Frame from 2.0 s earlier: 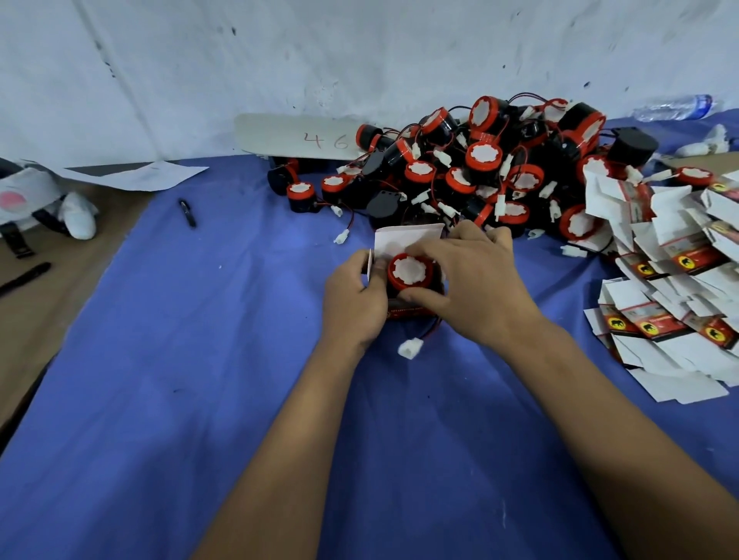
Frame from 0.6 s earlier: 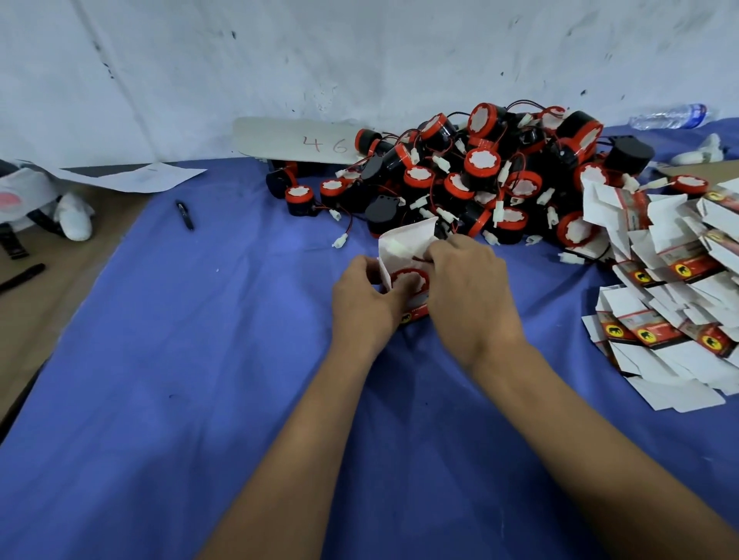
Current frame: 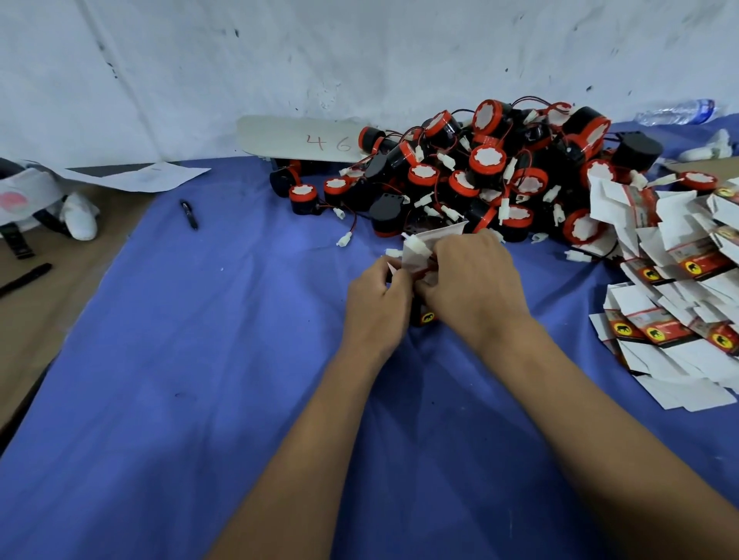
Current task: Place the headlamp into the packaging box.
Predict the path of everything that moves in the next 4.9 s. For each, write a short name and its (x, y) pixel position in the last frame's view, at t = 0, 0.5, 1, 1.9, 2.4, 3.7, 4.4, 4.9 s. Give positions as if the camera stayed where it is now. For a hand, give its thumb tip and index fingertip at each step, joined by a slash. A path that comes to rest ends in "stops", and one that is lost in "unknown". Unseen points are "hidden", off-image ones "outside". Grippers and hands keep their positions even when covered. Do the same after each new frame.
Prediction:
red and white packaging box: (425, 277) (433, 275) (440, 271) (443, 263) (438, 257) (443, 257) (438, 268) (444, 267)
left hand: (399, 274)/(409, 290) (449, 308)/(423, 279) (429, 304)/(425, 252) (428, 308)/(438, 289) (434, 305)/(444, 285) (428, 276)/(400, 232) (424, 279)/(398, 237) (432, 276)/(399, 235)
right hand: (423, 271)/(449, 278) (450, 279)/(473, 283) (451, 267)/(468, 280) (466, 245)/(461, 252) (458, 245)/(450, 248) (442, 271)/(436, 261) (438, 271)/(448, 261) (446, 266)/(456, 250)

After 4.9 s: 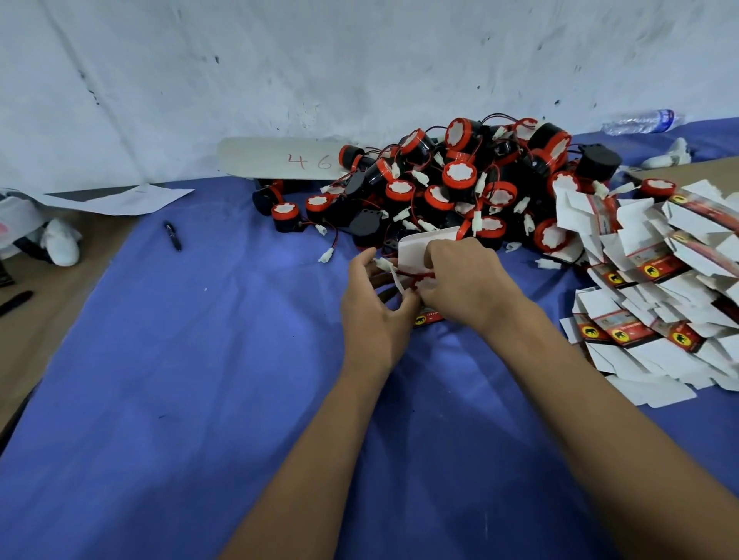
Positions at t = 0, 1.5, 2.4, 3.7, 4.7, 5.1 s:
left hand: (409, 289)/(376, 251) (417, 288)/(413, 255) (392, 294)/(407, 270) (426, 311)/(428, 268) (409, 304)/(386, 249) (417, 291)/(406, 255)
right hand: (422, 279)/(431, 263) (417, 270)/(417, 269) (424, 261)/(418, 271) (427, 291)/(413, 301) (454, 266)/(426, 253) (448, 270)/(425, 249)

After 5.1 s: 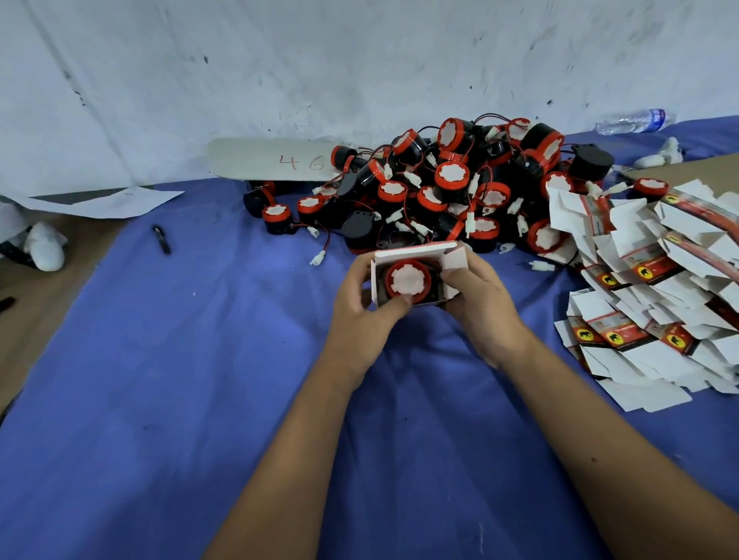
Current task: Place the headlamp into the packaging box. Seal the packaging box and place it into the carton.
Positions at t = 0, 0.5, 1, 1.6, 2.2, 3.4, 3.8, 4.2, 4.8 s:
red and white packaging box: (413, 279) (404, 276) (408, 288) (390, 293) (396, 295) (408, 298) (405, 293) (391, 296) (419, 294)
left hand: (409, 294)/(398, 258) (391, 278)/(379, 256) (396, 275)/(377, 264) (372, 283)/(383, 272) (383, 296)/(370, 260) (430, 316)/(410, 252) (427, 311)/(402, 251) (414, 314)/(399, 284) (412, 297)/(406, 283)
right hand: (440, 272)/(417, 252) (444, 252)/(412, 248) (419, 279)/(418, 246) (396, 305)/(378, 264) (413, 277)/(393, 255) (417, 283)/(393, 241) (408, 279)/(402, 238) (395, 301)/(384, 277) (432, 301)/(425, 286)

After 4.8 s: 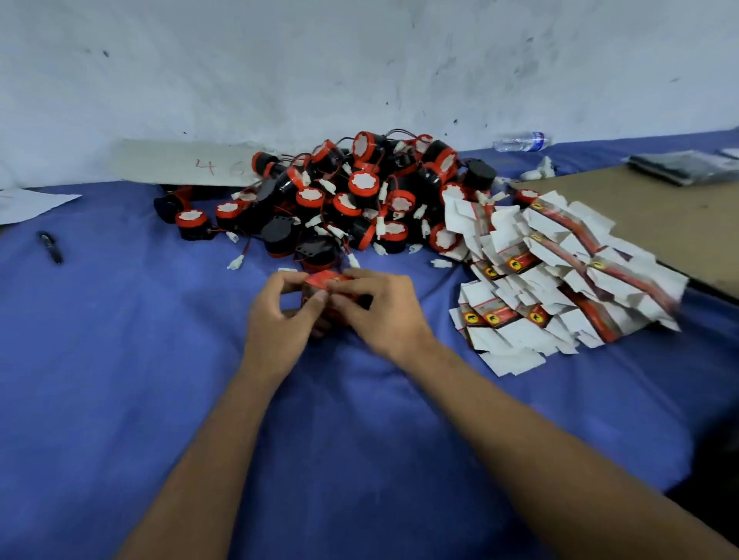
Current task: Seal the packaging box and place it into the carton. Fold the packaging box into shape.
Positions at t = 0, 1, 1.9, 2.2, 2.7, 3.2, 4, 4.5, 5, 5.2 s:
red and white packaging box: (324, 291) outside hidden hidden hidden hidden hidden hidden hidden hidden
red and white packaging box: (517, 256) (517, 256) (533, 256) (375, 244) (268, 294) (297, 282) (308, 282) (288, 282) (261, 297) (251, 303)
left hand: (320, 295)/(313, 282) outside (489, 273)/(488, 262) (337, 214)/(390, 223) (251, 292)/(251, 248) (289, 267)/(268, 248) (304, 304)/(292, 265) (273, 283)/(264, 245) (241, 281)/(249, 273) (224, 284)/(231, 284)
right hand: (336, 297)/(329, 284) outside (571, 221)/(553, 209) (418, 265)/(397, 251) (283, 302)/(292, 267) (287, 307)/(323, 241) (289, 330)/(301, 277) (297, 315)/(299, 253) (275, 326)/(243, 278) (259, 338)/(232, 278)

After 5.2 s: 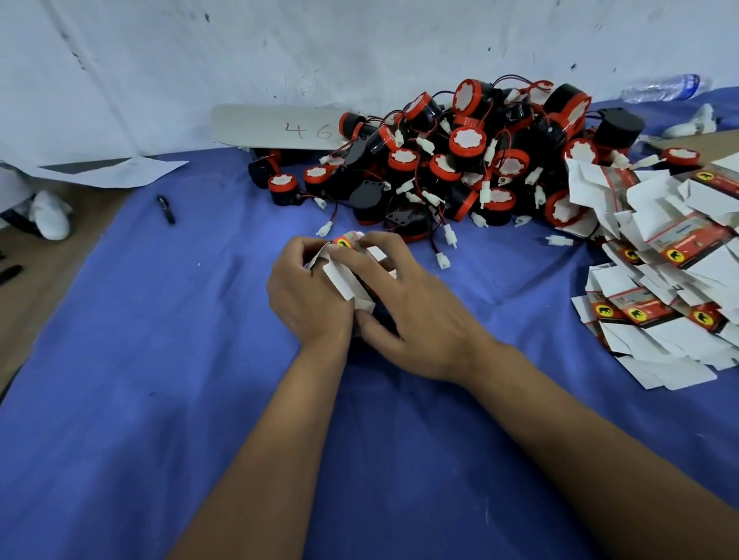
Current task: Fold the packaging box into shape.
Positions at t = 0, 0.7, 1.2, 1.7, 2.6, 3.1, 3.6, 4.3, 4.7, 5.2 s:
red and white packaging box: (350, 271) (386, 253) (387, 268) (402, 272) (414, 264) (419, 257) (408, 254) (424, 250) (425, 255) (431, 257)
left hand: (323, 250)/(330, 251) (359, 258)/(373, 209) (347, 260)/(369, 252) (414, 263)/(418, 249) (387, 267)/(412, 230) (395, 243)/(401, 217) (381, 257)/(394, 203) (394, 264)/(407, 202) (393, 259)/(394, 212) (405, 266)/(406, 230)
right hand: (359, 310)/(335, 244) (396, 283)/(389, 227) (414, 274)/(399, 236) (422, 275)/(411, 230) (413, 262)/(408, 215) (429, 235)/(414, 225) (403, 256)/(397, 215) (422, 242)/(421, 225) (414, 268)/(426, 243) (419, 268)/(430, 252)

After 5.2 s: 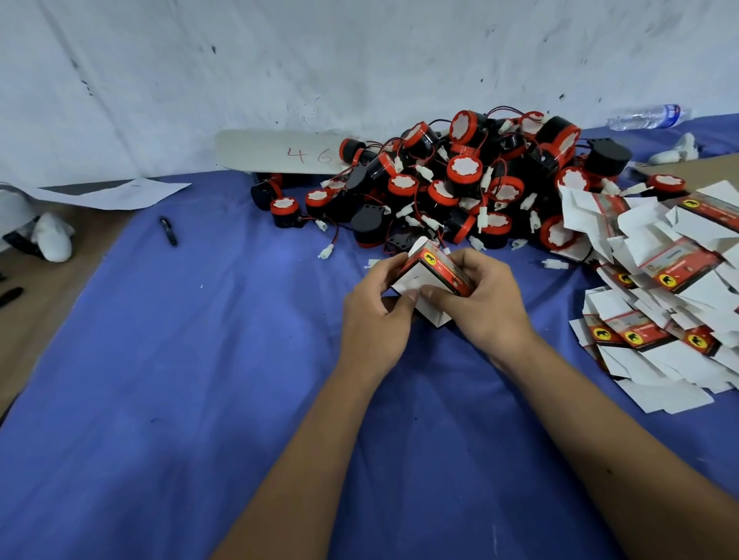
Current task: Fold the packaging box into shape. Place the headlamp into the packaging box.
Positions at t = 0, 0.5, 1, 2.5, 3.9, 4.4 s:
red and white packaging box: (432, 281) (431, 262) (401, 282) (382, 287) (397, 294) (403, 289)
red and black headlamp: (460, 224) (460, 224) (460, 224) (460, 224) (407, 278) (397, 291)
left hand: (407, 290)/(408, 255) (388, 279)/(389, 267) (381, 276)/(375, 299) (352, 292)/(350, 268) (371, 282)/(373, 295) (393, 279)/(387, 272)
right hand: (421, 292)/(431, 276) (423, 303)/(432, 284) (404, 316)/(401, 317) (438, 276)/(453, 274) (402, 306)/(422, 260) (415, 276)/(426, 268)

